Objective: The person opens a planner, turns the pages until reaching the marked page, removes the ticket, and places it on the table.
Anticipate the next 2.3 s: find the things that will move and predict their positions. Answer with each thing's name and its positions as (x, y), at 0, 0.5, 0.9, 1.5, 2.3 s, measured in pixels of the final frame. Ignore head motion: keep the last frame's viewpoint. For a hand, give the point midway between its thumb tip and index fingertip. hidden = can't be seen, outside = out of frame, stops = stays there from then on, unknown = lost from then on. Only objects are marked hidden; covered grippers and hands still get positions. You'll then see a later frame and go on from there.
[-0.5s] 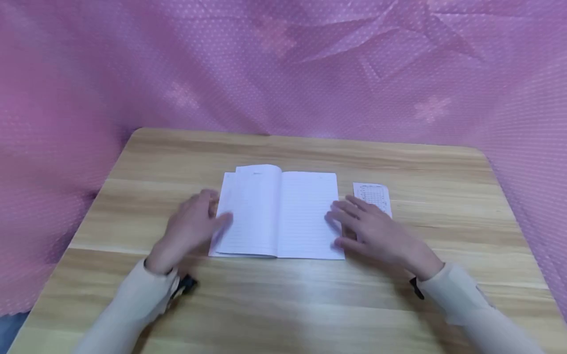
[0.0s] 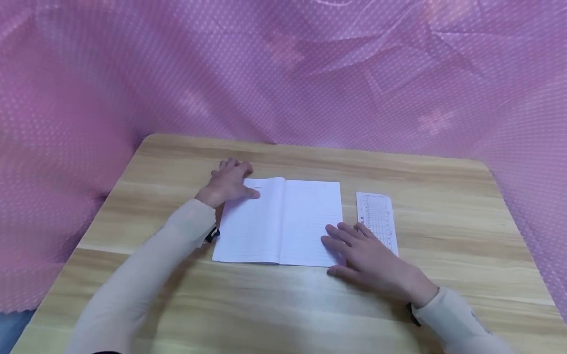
notebook with pale green cover: (280, 222) (281, 221) (281, 222) (293, 217) hidden
left hand: (253, 182) (250, 184) (245, 183) (271, 159) unknown

